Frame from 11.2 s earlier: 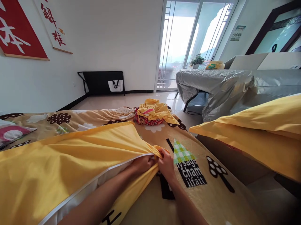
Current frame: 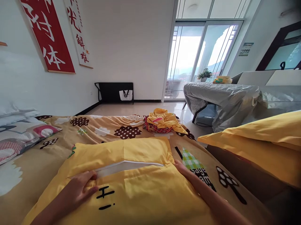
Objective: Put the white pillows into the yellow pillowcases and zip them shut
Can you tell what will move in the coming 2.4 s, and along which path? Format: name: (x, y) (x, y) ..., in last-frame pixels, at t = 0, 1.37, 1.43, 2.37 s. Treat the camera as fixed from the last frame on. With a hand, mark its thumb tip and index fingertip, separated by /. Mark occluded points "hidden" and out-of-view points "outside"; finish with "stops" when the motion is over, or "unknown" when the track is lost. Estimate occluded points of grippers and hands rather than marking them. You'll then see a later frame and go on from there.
left hand: (97, 184)/(96, 181) (108, 170)/(110, 159) stops

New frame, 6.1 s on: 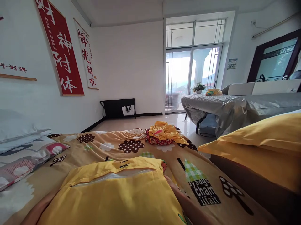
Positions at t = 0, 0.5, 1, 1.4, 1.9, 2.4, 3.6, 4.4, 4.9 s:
yellow pillowcase: (113, 194) (114, 195) (121, 188) (110, 179) (112, 177) (112, 174) (117, 173) (116, 170) (116, 170)
white pillow: (113, 176) (111, 180) (121, 173) (106, 185) (107, 186) (109, 184) (112, 183) (109, 187) (107, 189)
right hand: (157, 176)/(155, 177) (165, 166)/(163, 166) unknown

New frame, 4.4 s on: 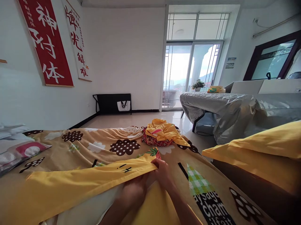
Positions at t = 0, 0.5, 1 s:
left hand: (145, 186)/(150, 169) (150, 183)/(155, 173) (153, 181)/(155, 168)

